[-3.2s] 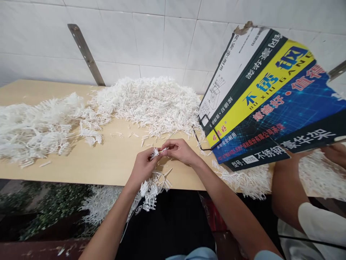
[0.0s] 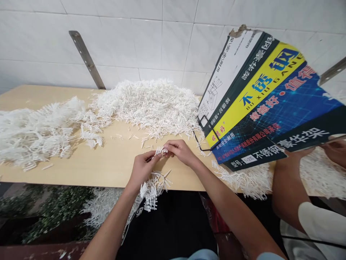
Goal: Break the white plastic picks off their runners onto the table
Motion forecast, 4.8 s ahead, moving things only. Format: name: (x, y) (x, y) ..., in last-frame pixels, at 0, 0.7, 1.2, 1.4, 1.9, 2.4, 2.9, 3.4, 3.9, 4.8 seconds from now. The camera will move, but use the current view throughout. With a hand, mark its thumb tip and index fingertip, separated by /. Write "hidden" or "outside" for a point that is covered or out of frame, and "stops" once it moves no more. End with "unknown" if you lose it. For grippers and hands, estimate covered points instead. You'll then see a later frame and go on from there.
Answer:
white plastic branched runner with picks: (153, 181) (154, 186) (156, 184) (155, 185) (158, 185) (158, 183) (158, 184) (158, 180) (161, 183) (160, 165)
left hand: (162, 154)/(161, 158) (162, 160)/(160, 166) (164, 156)/(164, 161) (162, 157)/(161, 163) (163, 157)/(163, 163) (163, 155)/(164, 160) (162, 155)/(162, 160) (166, 159)/(161, 144) (167, 159)/(165, 166) (160, 162)/(159, 155)
right hand: (164, 145)/(162, 150) (172, 138)/(172, 136) (169, 142)/(170, 148) (170, 138)/(169, 140) (172, 137)/(172, 144) (163, 148)/(165, 154) (169, 138)/(165, 138) (169, 140)/(172, 146) (176, 134)/(170, 138) (166, 150)/(163, 146)

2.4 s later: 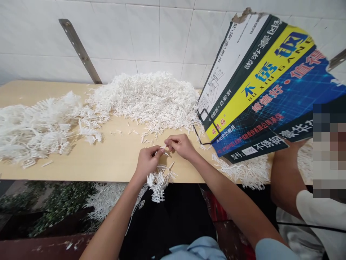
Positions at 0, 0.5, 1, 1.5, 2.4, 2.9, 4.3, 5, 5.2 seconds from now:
white plastic branched runner with picks: (159, 177) (159, 177) (159, 173) (162, 176) (160, 159) (172, 190) (175, 182) (173, 187) (176, 188)
left hand: (163, 149)/(164, 154) (163, 150)/(163, 155) (167, 153)/(161, 139) (168, 153)/(165, 160) (161, 156)/(159, 150) (151, 167)/(152, 166) (170, 165)/(169, 164) (165, 159)/(163, 167) (153, 154)/(154, 163)
right hand: (163, 142)/(166, 149) (169, 132)/(165, 133) (169, 134)/(172, 140) (177, 128)/(170, 132) (166, 144)/(163, 141) (178, 188)/(173, 183) (166, 162)/(172, 170) (164, 165)/(165, 172) (170, 168)/(174, 176)

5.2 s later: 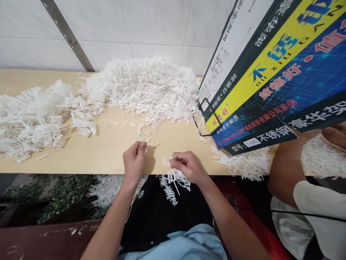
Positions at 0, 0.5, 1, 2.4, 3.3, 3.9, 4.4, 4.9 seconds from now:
left hand: (150, 146)/(152, 155) (162, 144)/(164, 140) (143, 139)/(145, 139) (161, 160)/(157, 170) (158, 136)/(158, 144) (150, 130)/(151, 123) (173, 156)/(174, 153) (170, 157)/(170, 157)
right hand: (167, 161)/(172, 168) (166, 154)/(168, 162) (172, 157)/(173, 164) (162, 161)/(167, 166) (175, 152)/(179, 161) (178, 148)/(179, 155) (175, 148)/(175, 155) (169, 152)/(170, 154)

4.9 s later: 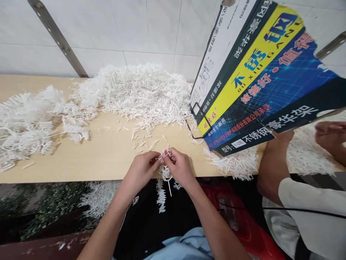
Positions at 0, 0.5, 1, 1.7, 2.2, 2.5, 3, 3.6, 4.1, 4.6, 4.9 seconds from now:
left hand: (163, 160)/(164, 160) (149, 154)/(151, 158) (160, 151)/(161, 147) (161, 153)/(163, 148) (156, 160)/(155, 170) (146, 160)/(148, 167) (164, 156)/(164, 149) (146, 148)/(149, 151) (165, 156)/(166, 154) (147, 162)/(158, 161) (125, 143)/(131, 138)
right hand: (163, 155)/(163, 157) (165, 160)/(166, 165) (164, 153)/(165, 157) (168, 150)/(168, 153) (159, 162)/(160, 161) (159, 165)/(162, 171) (165, 153)/(164, 157) (179, 150)/(177, 156) (169, 151)/(169, 155) (159, 162)/(160, 168) (163, 158)/(165, 164)

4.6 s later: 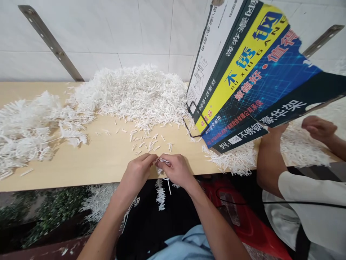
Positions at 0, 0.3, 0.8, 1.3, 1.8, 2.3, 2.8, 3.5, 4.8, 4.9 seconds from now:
white plastic branched runner with picks: (166, 178) (167, 178) (166, 178) (168, 177) (168, 179) (169, 178) (181, 171) (183, 193) (152, 202) (155, 201)
left hand: (146, 163)/(157, 161) (123, 144)/(129, 139) (161, 156)/(160, 167) (131, 149)/(135, 151) (160, 154)/(154, 134) (130, 139)/(132, 136) (177, 175)/(176, 160) (162, 213)/(164, 215) (139, 208)/(151, 208) (141, 201)/(154, 197)
right hand: (158, 162)/(159, 167) (161, 158)/(164, 163) (160, 157)/(162, 158) (164, 158)/(165, 163) (166, 150)/(166, 152) (167, 154)/(168, 158) (186, 145)/(182, 148) (207, 151)/(209, 147) (182, 197)/(173, 190) (164, 201)/(157, 190)

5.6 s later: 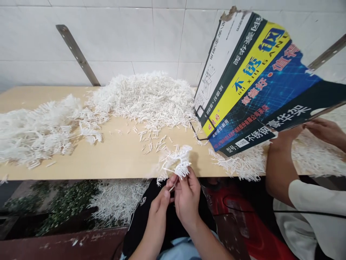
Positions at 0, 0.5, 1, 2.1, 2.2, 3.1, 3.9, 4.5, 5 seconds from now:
white plastic branched runner with picks: (176, 166) (181, 174) (159, 171) (162, 167) (161, 168) (162, 172) stops
left hand: (170, 194)/(175, 183) (171, 183)/(174, 193) (160, 157)/(161, 169) (164, 155)/(160, 167) (163, 154)/(159, 166) (163, 158)/(160, 168) (160, 156)/(155, 169) (160, 155)/(158, 167) (159, 155)/(159, 165)
right hand: (179, 171)/(178, 177) (179, 187)/(173, 191) (180, 199)/(165, 193) (174, 144)/(170, 137) (169, 150)/(167, 141) (181, 141)/(178, 148) (190, 138)/(186, 141) (185, 141)/(181, 146) (189, 139)/(184, 142)

